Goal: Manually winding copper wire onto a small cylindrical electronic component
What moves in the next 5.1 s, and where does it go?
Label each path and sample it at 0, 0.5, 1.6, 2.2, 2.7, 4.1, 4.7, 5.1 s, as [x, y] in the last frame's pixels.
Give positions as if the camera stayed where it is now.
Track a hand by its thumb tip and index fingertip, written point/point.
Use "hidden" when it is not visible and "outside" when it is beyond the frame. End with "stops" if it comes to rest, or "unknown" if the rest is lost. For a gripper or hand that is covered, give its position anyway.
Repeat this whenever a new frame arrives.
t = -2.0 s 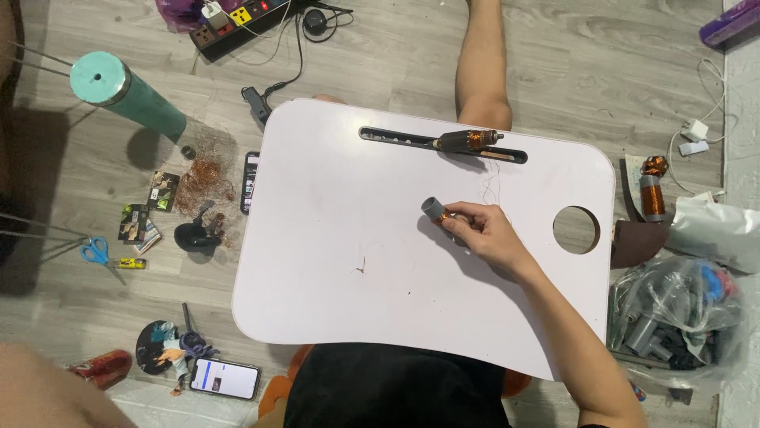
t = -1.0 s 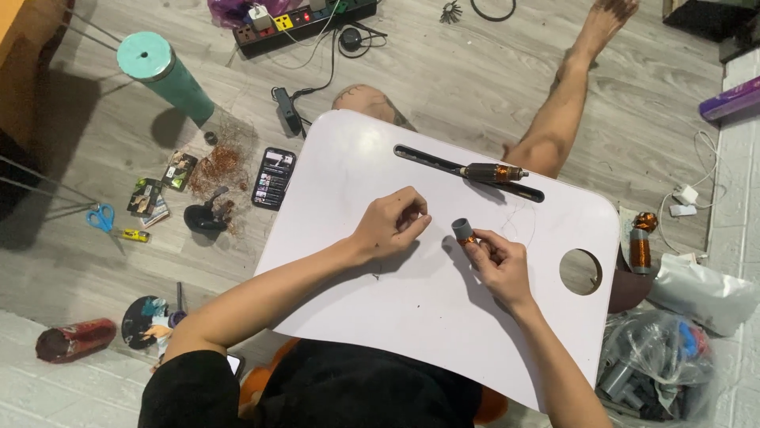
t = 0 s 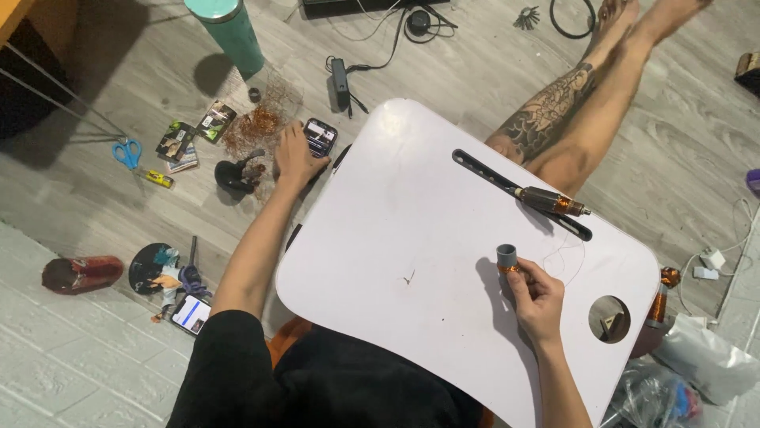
gray plastic tube with copper wire coil: [508, 263] [512, 256] [502, 241] [511, 268] [521, 240] [509, 256] [518, 252] [530, 255]
left hand: [329, 159]/[301, 124] [327, 161]/[307, 124] [500, 249]/[517, 237] [507, 272]/[515, 258] [514, 248]/[520, 234] [505, 260]/[519, 250] [509, 257]/[530, 242] [517, 260]/[547, 250]
right hand: [509, 269]/[505, 260] [512, 264]/[507, 255] [504, 249]/[519, 254] [526, 254]/[520, 253] [516, 250]/[512, 255] [518, 255]/[516, 253] [524, 248]/[519, 237] [574, 219]/[564, 218]

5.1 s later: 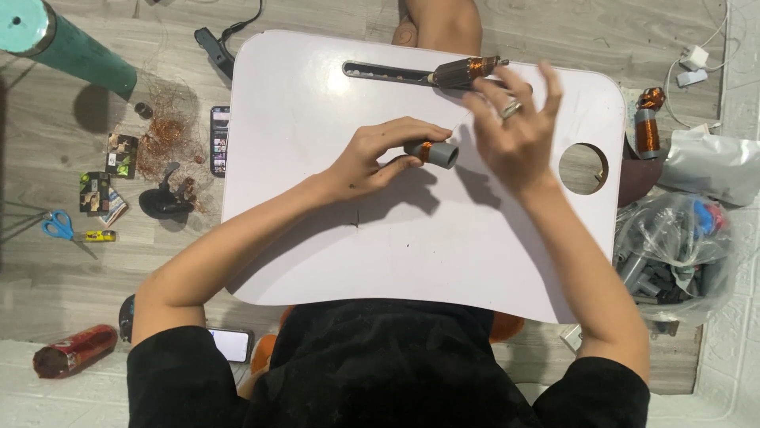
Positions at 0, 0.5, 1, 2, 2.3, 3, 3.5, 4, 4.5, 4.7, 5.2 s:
gray plastic tube with copper wire coil: [431, 152] [430, 138] [402, 165] hidden hidden [409, 108] [419, 139] [425, 155] [428, 174] [431, 184] [426, 151]
left hand: [424, 164]/[444, 139] [424, 155]/[440, 123] [394, 176]/[421, 133] unknown
right hand: [476, 93]/[466, 97] [527, 96]/[520, 94] [487, 138]/[508, 69] [464, 111]/[457, 110] [461, 120]/[454, 120] [439, 166]/[428, 118] [438, 167]/[431, 165] [432, 164]/[436, 182] [449, 158]/[444, 162] [444, 158]/[439, 162] [443, 166]/[436, 166]

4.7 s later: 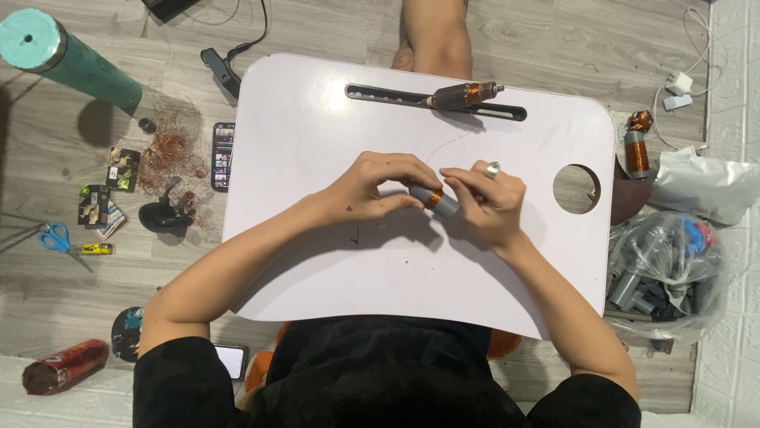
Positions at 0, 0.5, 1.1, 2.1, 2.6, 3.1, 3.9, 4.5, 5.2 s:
gray plastic tube with copper wire coil: [433, 200] [429, 168] [432, 173] [436, 186] [430, 191] [432, 166] [430, 180] [437, 168] [435, 168]
left hand: [424, 202]/[438, 185] [426, 177]/[437, 162] [427, 182]/[434, 159] [427, 193]/[434, 173] [424, 198]/[435, 185] [428, 175]/[430, 155] [424, 185]/[435, 168] [428, 174]/[423, 174] [428, 175]/[436, 159]
right hand: [446, 175]/[441, 179] [444, 182]/[438, 183] [429, 183]/[428, 191] [434, 185]/[437, 197] [454, 184]/[445, 190] [426, 181]/[426, 181] [444, 161]/[436, 159] [427, 178]/[438, 152] [433, 179]/[440, 151]

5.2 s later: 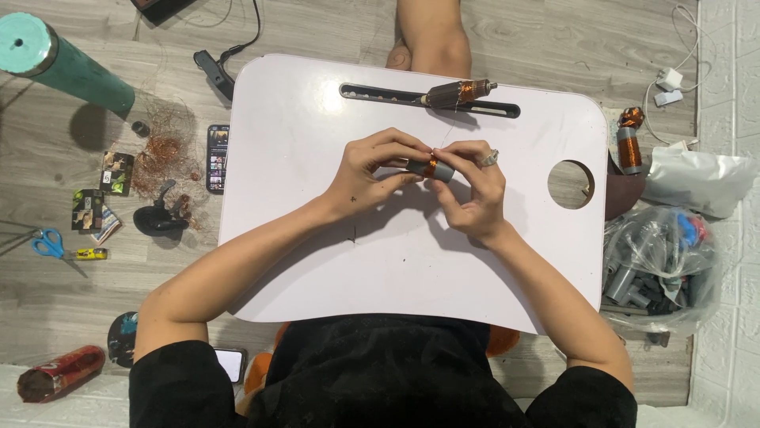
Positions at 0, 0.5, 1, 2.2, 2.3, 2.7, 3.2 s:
gray plastic tube with copper wire coil: [430, 168] [429, 171] [431, 174] [421, 138] [419, 136] [423, 118] [443, 137]
left hand: [423, 174]/[430, 159] [427, 173]/[433, 165] [424, 175]/[442, 158] [429, 147]/[426, 123] [426, 145]/[422, 126] [441, 124]/[426, 116] [433, 145]/[436, 126]
right hand: [428, 178]/[434, 150] [428, 180]/[435, 159] [428, 179]/[443, 162] [427, 163]/[429, 168] [425, 160]/[426, 166] [431, 163]/[433, 163] [431, 160]/[451, 128]

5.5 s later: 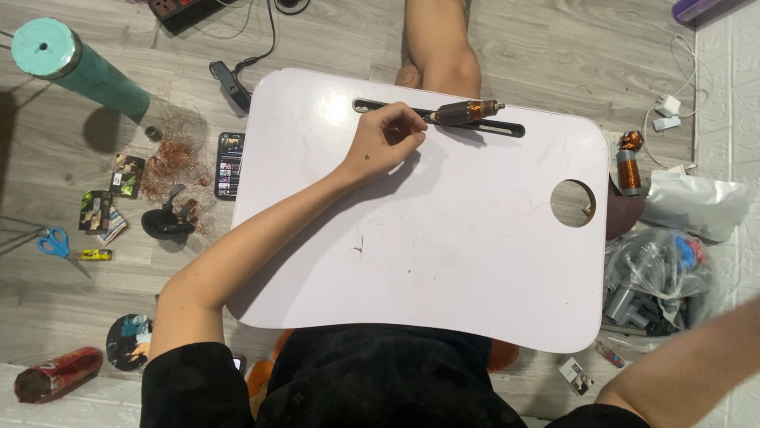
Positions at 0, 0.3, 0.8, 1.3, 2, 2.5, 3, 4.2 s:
gray plastic tube with copper wire coil: hidden [487, 191] [448, 202] [442, 189] [439, 199] [443, 201] [432, 186] [439, 201]
left hand: [420, 136]/[423, 130] [441, 193]/[451, 151] [443, 204]/[449, 185] [438, 202]/[436, 177] [435, 207]/[439, 195] [436, 206]/[439, 188] [430, 195]/[434, 180] [436, 207]/[443, 195]
right hand: [670, 181]/[716, 141] [475, 201]/[495, 165] [440, 213]/[459, 177] [443, 195]/[437, 198] [461, 190]/[458, 195] [453, 195]/[445, 200] [449, 195]/[445, 198] [461, 184]/[450, 188]

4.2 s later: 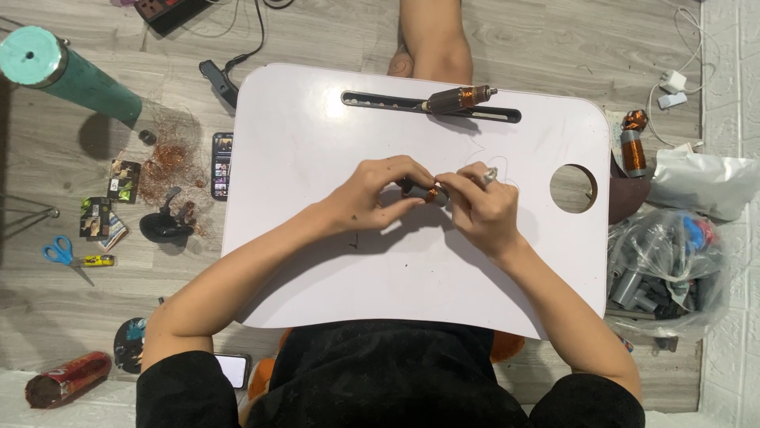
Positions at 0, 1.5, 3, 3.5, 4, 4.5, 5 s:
gray plastic tube with copper wire coil: [426, 193] [407, 151] [393, 159] [399, 166] [398, 181] [388, 169] [377, 168]
left hand: [424, 199]/[430, 185] [398, 158]/[415, 127] [396, 173]/[399, 128] [406, 182]/[423, 144] [417, 185]/[418, 177] [409, 180]/[410, 181] [401, 175]/[407, 172]
right hand: [450, 174]/[439, 179] [421, 193]/[422, 165] [428, 179]/[425, 174] [447, 165]/[440, 162] [432, 177]/[428, 175] [424, 184]/[422, 185] [421, 190]/[411, 171]

